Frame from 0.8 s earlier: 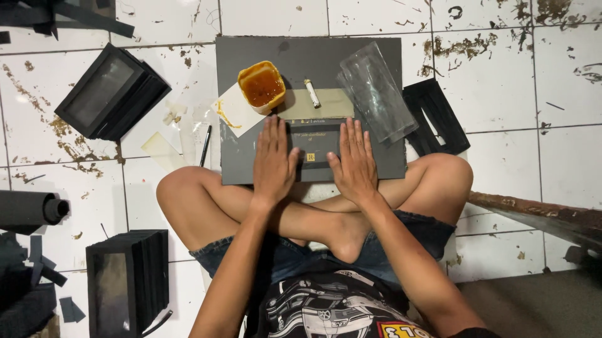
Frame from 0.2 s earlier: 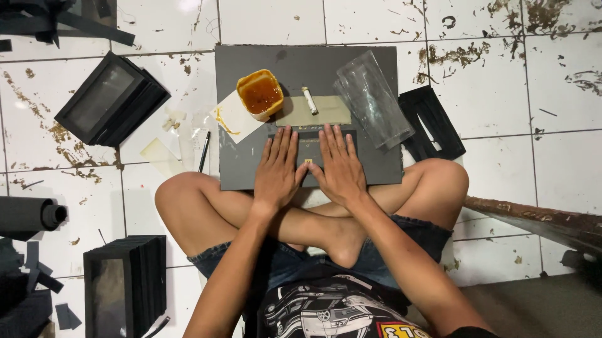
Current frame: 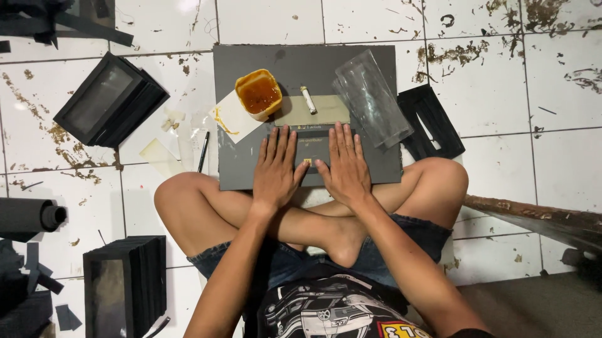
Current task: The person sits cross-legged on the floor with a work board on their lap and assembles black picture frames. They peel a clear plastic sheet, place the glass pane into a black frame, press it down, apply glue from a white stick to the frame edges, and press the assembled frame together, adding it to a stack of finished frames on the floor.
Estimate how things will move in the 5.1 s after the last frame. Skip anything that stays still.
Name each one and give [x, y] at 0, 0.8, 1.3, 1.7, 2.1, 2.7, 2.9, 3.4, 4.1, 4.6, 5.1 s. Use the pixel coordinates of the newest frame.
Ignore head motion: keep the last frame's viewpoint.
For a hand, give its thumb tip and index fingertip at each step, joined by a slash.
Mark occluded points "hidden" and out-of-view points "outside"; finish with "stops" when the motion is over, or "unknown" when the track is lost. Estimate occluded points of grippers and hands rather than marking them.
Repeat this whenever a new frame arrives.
left hand: [308, 163]/[294, 131] [292, 158]/[281, 130] [311, 164]/[305, 134] [310, 164]/[309, 135] [309, 163]/[311, 136] [283, 166]/[271, 133] [264, 165]/[262, 140] [300, 164]/[290, 134] [298, 161]/[285, 134] [293, 157]/[284, 134] [285, 162]/[278, 140]
right hand: [317, 161]/[331, 129] [327, 161]/[336, 131] [313, 163]/[313, 135] [314, 161]/[315, 135] [314, 161]/[312, 136] [336, 161]/[349, 129] [345, 174]/[356, 143] [323, 160]/[330, 131] [323, 141]/[312, 129] [338, 141]/[332, 127] [340, 150]/[338, 130]

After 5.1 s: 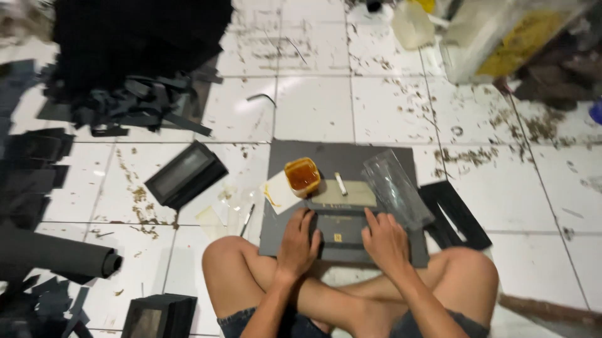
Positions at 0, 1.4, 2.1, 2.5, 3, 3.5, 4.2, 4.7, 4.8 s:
black picture frame with clear pane: [340, 230] [350, 230] [349, 218] [350, 219] [348, 218] [348, 214] [343, 212] [346, 216] [350, 220]
left hand: [317, 231]/[313, 211] [335, 226]/[355, 229] [301, 218]/[302, 209] [310, 220]/[310, 210] [309, 218]/[312, 210] [308, 216]/[310, 207] [303, 214]/[305, 205] [297, 219]/[304, 206] [314, 222]/[316, 205]
right hand: [367, 229]/[366, 211] [375, 177]/[350, 182] [344, 242]/[335, 213] [322, 231]/[318, 206] [352, 225]/[352, 200] [347, 242]/[348, 212] [378, 266]/[378, 233] [370, 244]/[372, 223] [356, 237]/[361, 213]

